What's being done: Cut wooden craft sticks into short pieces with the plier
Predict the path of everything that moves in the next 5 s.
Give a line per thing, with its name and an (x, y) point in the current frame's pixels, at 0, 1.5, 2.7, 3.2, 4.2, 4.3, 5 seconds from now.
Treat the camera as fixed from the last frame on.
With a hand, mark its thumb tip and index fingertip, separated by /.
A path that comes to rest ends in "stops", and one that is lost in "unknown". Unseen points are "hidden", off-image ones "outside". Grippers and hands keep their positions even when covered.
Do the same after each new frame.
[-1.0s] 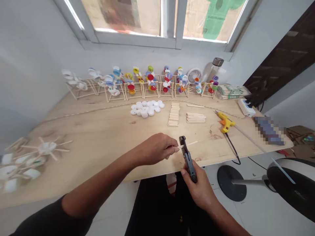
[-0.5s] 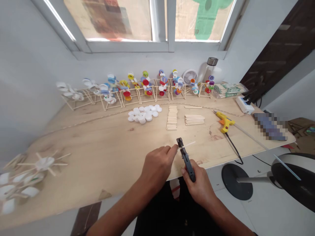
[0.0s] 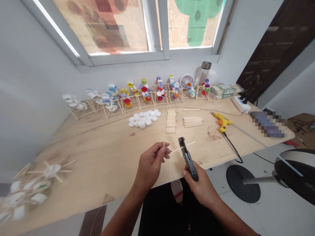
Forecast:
black cutting pliers: (188, 159) (185, 165) (185, 163) (184, 160) (185, 161) stops
left hand: (167, 149)/(170, 147) (173, 156)/(176, 153) (173, 157)/(176, 155) (174, 153)/(175, 150) (174, 153)/(178, 156) (175, 154)/(177, 153) (173, 157)/(176, 158)

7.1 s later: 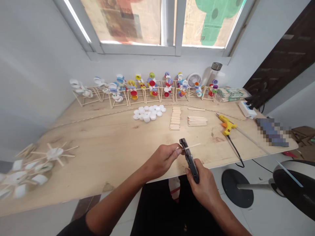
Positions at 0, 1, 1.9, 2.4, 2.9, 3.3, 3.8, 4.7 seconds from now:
black cutting pliers: (190, 160) (189, 159) (189, 158) (188, 155) (184, 150) (182, 148) stops
thin wooden craft stick: (188, 147) (189, 145) (189, 145) (188, 141) (183, 137) (180, 136) stops
left hand: (182, 150)/(182, 159) (181, 151)/(181, 158) (181, 150)/(182, 153) (179, 147)/(180, 147) (175, 143)/(177, 143) (173, 141)/(173, 142) (172, 139)/(172, 141) (169, 141)/(172, 140)
right hand: (188, 170)/(190, 172) (187, 170)/(190, 171) (188, 169)/(190, 170) (187, 165)/(189, 168) (184, 160)/(185, 162) (181, 158)/(182, 160) (180, 157)/(182, 159) (180, 157)/(180, 159)

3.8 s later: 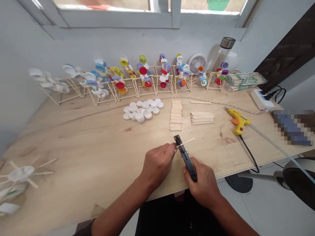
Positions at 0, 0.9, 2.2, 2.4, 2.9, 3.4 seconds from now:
thin wooden craft stick: (184, 144) (181, 144) (177, 144) (177, 144) (174, 142) (171, 141)
left hand: (174, 150)/(174, 151) (171, 152)/(173, 149) (169, 151)/(170, 148) (169, 150)/(170, 149) (164, 148)/(167, 150) (162, 147)/(165, 147)
right hand: (185, 170)/(187, 172) (185, 171)/(185, 172) (184, 169)/(181, 161) (184, 168)/(181, 159) (181, 166)/(180, 157) (180, 166)/(179, 157)

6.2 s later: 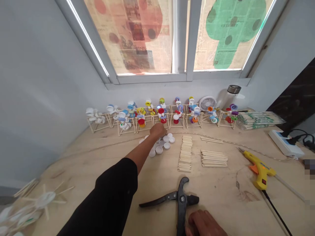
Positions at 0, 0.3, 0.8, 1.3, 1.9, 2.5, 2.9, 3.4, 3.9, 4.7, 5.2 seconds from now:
thin wooden craft stick: (169, 129) (173, 129) (188, 139) (190, 142) (189, 143) (189, 143) (188, 144) (179, 143) (181, 143) (168, 135) (162, 138)
left hand: (165, 131)/(163, 128) (172, 132)/(171, 133) (186, 144)/(184, 145) (188, 144)/(186, 144) (187, 145)/(188, 145) (185, 145)/(187, 145) (185, 146)/(187, 146) (174, 142)/(175, 141) (178, 145)/(178, 146) (168, 136)/(167, 136) (164, 139)/(162, 140)

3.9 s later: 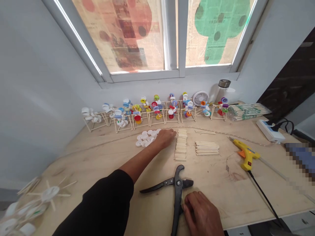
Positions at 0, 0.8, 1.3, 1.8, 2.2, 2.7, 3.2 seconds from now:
thin wooden craft stick: (176, 136) (163, 129) (158, 131) (165, 140) (167, 137) (176, 132) (234, 107)
left hand: (173, 138)/(174, 139) (164, 129)/(163, 129) (159, 132)/(157, 133) (165, 142)/(164, 143) (163, 140)/(166, 138) (165, 141)/(165, 139) (166, 141)/(165, 137)
right hand: (188, 205)/(187, 210) (188, 205)/(187, 211) (189, 206)/(188, 212) (174, 147)/(174, 143) (167, 136)/(167, 136) (178, 131)/(179, 133) (236, 113)/(236, 111)

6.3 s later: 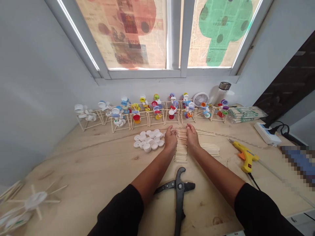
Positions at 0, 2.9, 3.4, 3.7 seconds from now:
left hand: (174, 132)/(172, 125) (175, 146)/(172, 137) (176, 154)/(170, 144) (176, 155)/(169, 146)

